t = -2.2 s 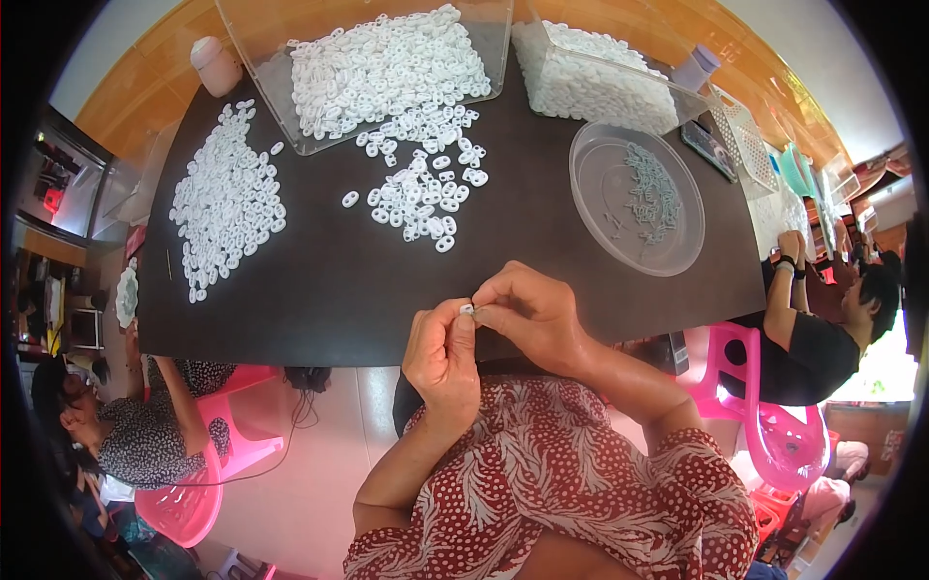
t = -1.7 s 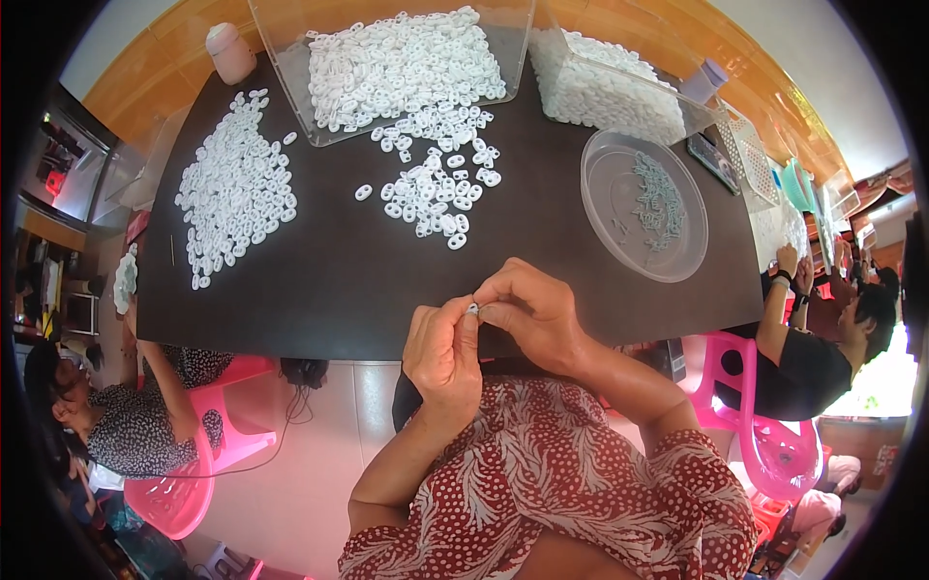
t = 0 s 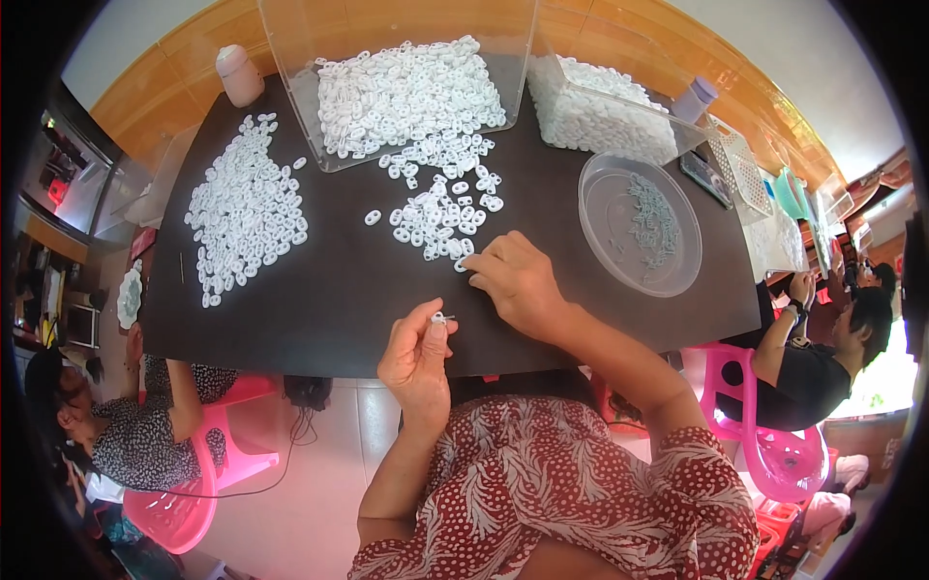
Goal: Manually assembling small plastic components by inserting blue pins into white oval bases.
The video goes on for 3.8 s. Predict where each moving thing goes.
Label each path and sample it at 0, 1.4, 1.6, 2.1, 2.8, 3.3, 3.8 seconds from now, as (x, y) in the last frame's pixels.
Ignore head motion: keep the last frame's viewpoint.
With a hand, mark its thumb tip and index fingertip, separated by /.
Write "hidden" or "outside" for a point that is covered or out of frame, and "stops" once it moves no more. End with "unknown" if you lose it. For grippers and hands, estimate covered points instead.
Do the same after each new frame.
white oval two-hole base: (462, 264) (464, 302) (463, 303) (460, 306) stops
right hand: (477, 279)/(474, 268) (474, 295)/(470, 309) (474, 297)/(470, 310) stops

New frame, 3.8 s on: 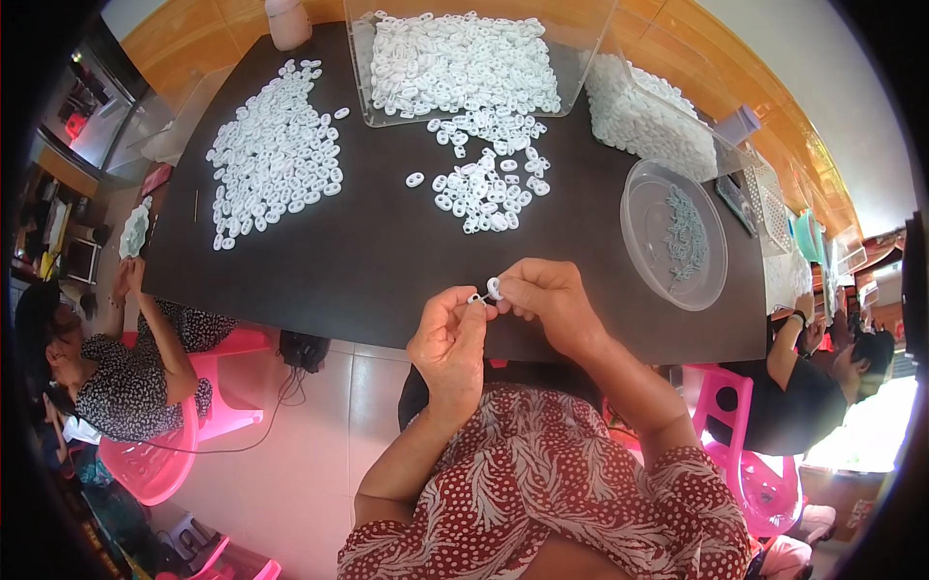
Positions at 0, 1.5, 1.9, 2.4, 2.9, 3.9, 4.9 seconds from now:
small white plastic insert: (475, 299) (483, 303) (488, 299) (500, 306) (503, 312) (503, 325) (499, 335)
white oval two-hole base: (495, 289) (489, 298) (492, 295) (502, 299) (505, 305) (506, 318) (501, 328)
left hand: (478, 305)/(474, 290) (492, 307)/(488, 281) (488, 299)/(490, 279) (485, 298)/(491, 284) (492, 305)/(493, 285) (493, 323)/(499, 306) (488, 338)/(491, 316)
right hand: (505, 282)/(500, 297) (501, 298)/(499, 300) (501, 313)/(502, 287) (506, 314)/(512, 286) (507, 321)/(516, 298) (501, 331)/(518, 307) (493, 341)/(513, 314)

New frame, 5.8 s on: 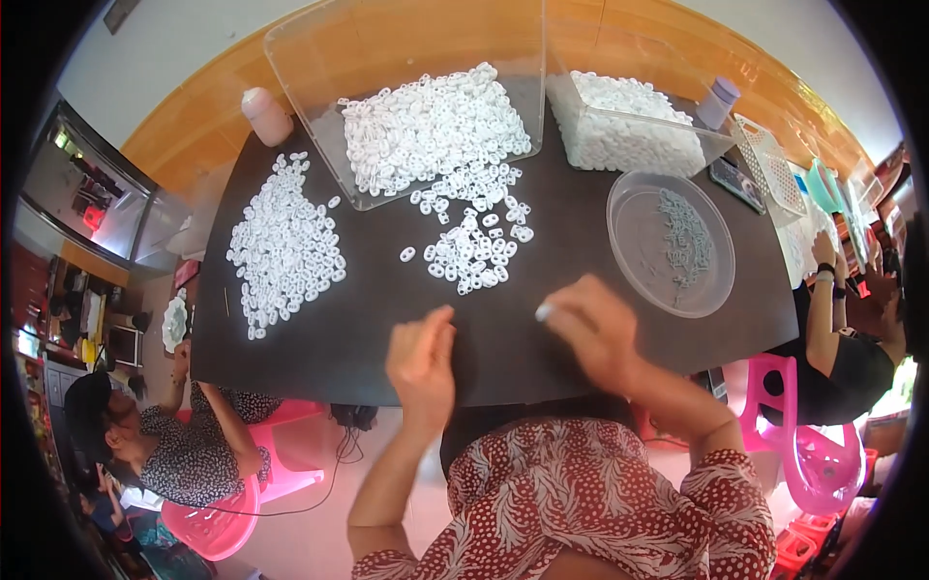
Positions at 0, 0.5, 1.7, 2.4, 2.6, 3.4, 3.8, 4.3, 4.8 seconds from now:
small white plastic insert: (543, 315) (653, 89) hidden hidden hidden hidden hidden hidden hidden
white oval two-hole base: (543, 310) (653, 86) hidden hidden hidden hidden hidden hidden hidden
small white plastic insert: hidden hidden hidden hidden hidden (500, 291) (510, 303) (517, 334) (509, 340)
left hand: (448, 329)/(448, 313) (411, 281)/(424, 265) (443, 297)/(453, 281) (495, 293)/(506, 283) (493, 289)/(502, 282) (492, 291)/(503, 283) (507, 305)/(504, 303) (516, 333)/(518, 329) (512, 342)/(510, 339)
right hand: (551, 314)/(555, 305) (659, 90)/(658, 74) (659, 251)/(662, 241) (674, 274)/(678, 267) (676, 266)/(677, 258) (653, 269)/(654, 268) (653, 270)/(655, 264) (535, 338)/(534, 328) (523, 342)/(523, 331)

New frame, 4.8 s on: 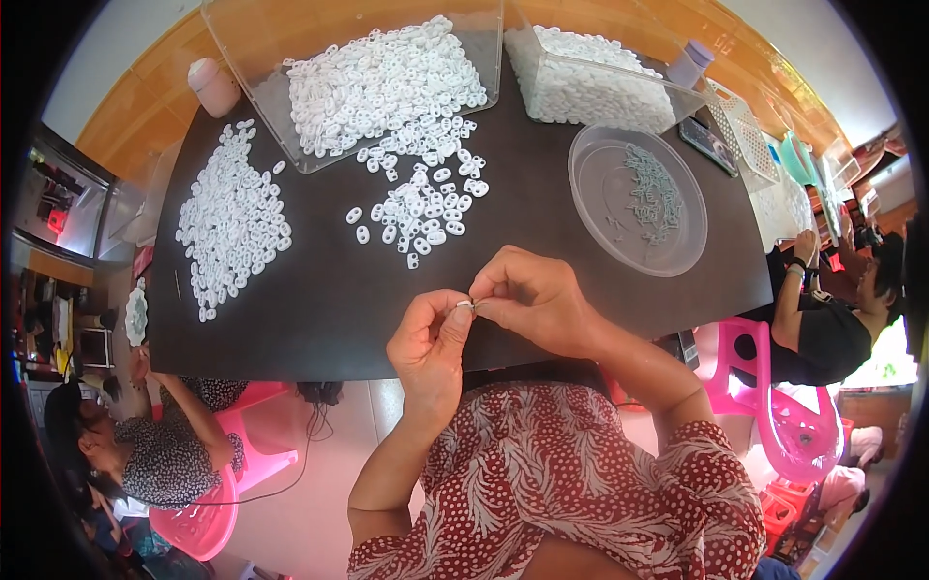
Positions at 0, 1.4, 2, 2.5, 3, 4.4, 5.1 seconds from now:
small white plastic insert: (464, 304) (400, 306) (414, 304) (431, 309) (434, 310) (436, 315) (438, 322)
small blue pin: (473, 304) (411, 303) (421, 297) (433, 299) (435, 302) hidden hidden
white oval two-hole base: (422, 245) (421, 241) (433, 284) (437, 285) (435, 290) (431, 307) (436, 315)
left hand: (468, 307)/(466, 303) (400, 306)/(399, 302) (414, 303)/(413, 291) (430, 311)/(426, 296) (432, 313)/(428, 300) (421, 316)/(423, 296) (427, 323)/(429, 300)
right hand: (481, 307)/(480, 295) (434, 251)/(436, 244) (448, 281)/(448, 279) (454, 282)/(447, 271) (450, 291)/(446, 279) (443, 320)/(437, 298) (443, 326)/(444, 306)

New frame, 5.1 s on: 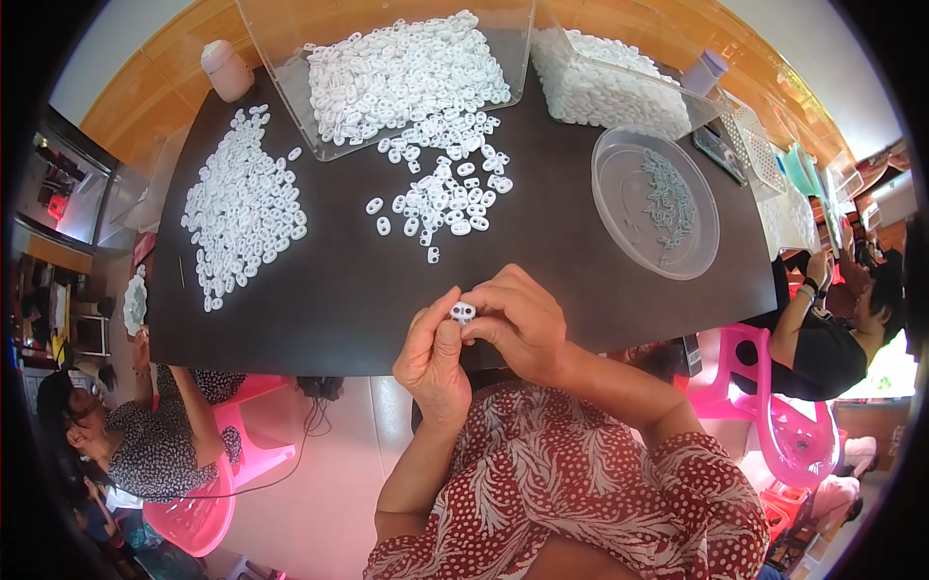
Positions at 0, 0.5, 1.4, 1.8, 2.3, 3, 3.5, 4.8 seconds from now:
small white plastic insert: (463, 318) (463, 327) (468, 343) (497, 297) (654, 42) hidden hidden hidden
white oval two-hole base: (463, 310) (463, 321) (468, 336) (499, 291) (654, 39) hidden hidden hidden
small white plastic insert: (433, 254) (433, 254) (433, 254) (433, 254) (435, 250) (469, 287) (490, 294) hidden
left hand: (451, 319)/(453, 294) (449, 332)/(454, 311) (455, 347)/(458, 326) (451, 303)/(452, 286) (431, 255)/(426, 255) (462, 292)/(462, 279) (486, 298)/(488, 290) (438, 260)/(443, 264)
right hand: (468, 322)/(471, 301) (464, 332)/(471, 304) (464, 354)/(474, 322) (498, 296)/(510, 284) (662, 47)/(663, 40) (628, 223)/(630, 223) (631, 223)/(633, 222) (456, 269)/(455, 252)

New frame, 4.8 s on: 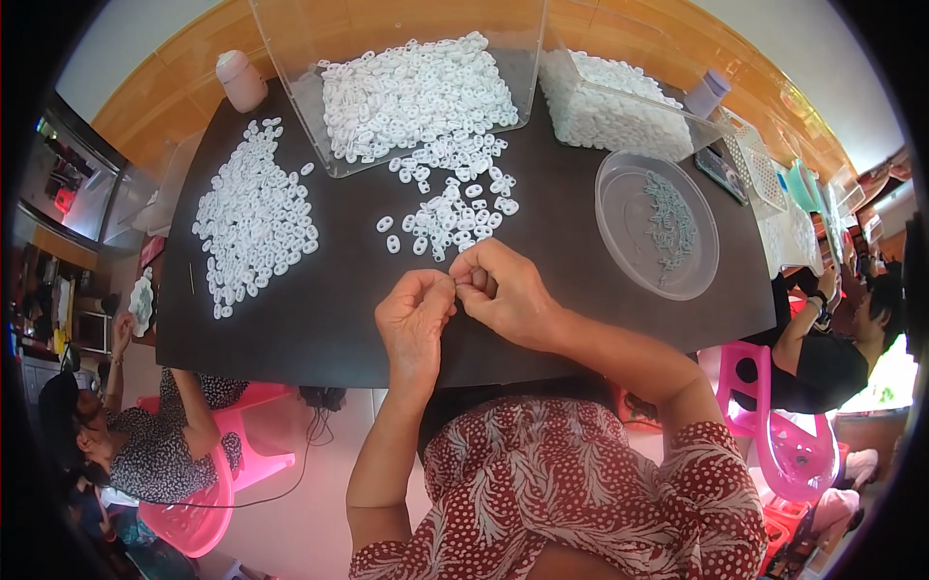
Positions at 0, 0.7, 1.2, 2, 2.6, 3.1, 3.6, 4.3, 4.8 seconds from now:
small white plastic insert: hidden hidden (441, 287) (446, 289) (443, 299) (441, 306) (452, 310) (457, 318) (468, 324)
small blue pin: (454, 281) (456, 247) (441, 272) (441, 265) (451, 251) (460, 251) (457, 296) (468, 314) (474, 320)
left hand: (447, 278)/(451, 282) (433, 266)/(436, 276) (431, 268)/(435, 273) (439, 271)/(440, 272) (436, 279)/(434, 279) (436, 289)/(435, 287) (453, 306)/(448, 296) (456, 316)/(457, 312) (458, 323)/(460, 310)
right hand: (464, 288)/(463, 272) (459, 259)/(462, 249) (449, 274)/(446, 269) (446, 267)/(447, 267) (458, 250)/(462, 249) (475, 258)/(474, 250) (468, 297)/(467, 302) (480, 314)/(474, 315) (486, 322)/(482, 323)

